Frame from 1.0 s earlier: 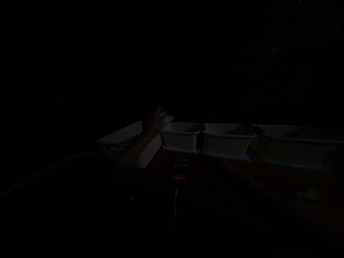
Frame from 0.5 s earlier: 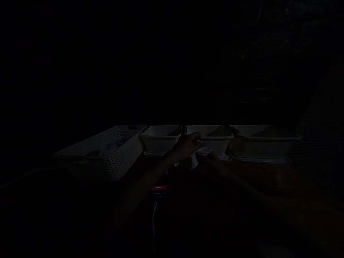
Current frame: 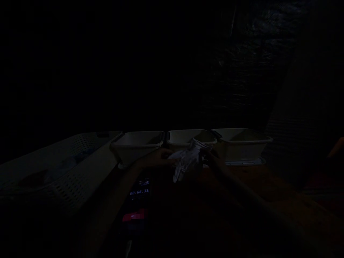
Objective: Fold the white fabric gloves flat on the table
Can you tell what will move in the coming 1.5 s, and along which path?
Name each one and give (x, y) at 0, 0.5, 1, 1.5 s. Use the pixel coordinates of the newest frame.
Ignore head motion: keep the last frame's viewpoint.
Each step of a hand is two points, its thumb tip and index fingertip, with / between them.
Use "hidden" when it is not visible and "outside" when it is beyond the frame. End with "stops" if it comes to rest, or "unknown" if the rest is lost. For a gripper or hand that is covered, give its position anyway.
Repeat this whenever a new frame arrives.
white fabric glove: (188, 161) (185, 169) (182, 161) (189, 174)
left hand: (178, 164)/(180, 162) (185, 160)/(187, 156) (173, 150)/(172, 150) (173, 170)/(175, 170)
right hand: (203, 150)/(200, 150) (188, 163)/(183, 161) (194, 156)/(194, 158) (200, 160)/(199, 162)

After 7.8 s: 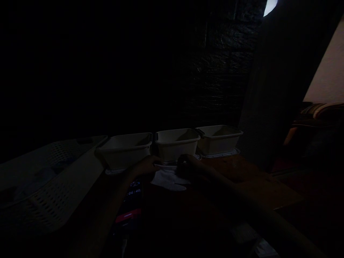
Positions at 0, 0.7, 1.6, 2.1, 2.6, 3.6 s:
left hand: (162, 169)/(164, 165) (157, 171)/(160, 168) (160, 169)/(163, 168) (163, 172)/(163, 172) (160, 179)/(161, 175) (158, 178)/(162, 175)
right hand: (183, 169)/(180, 167) (186, 168)/(182, 165) (192, 170)/(190, 169) (188, 169)/(185, 169) (188, 170)/(186, 172) (189, 169)/(185, 168)

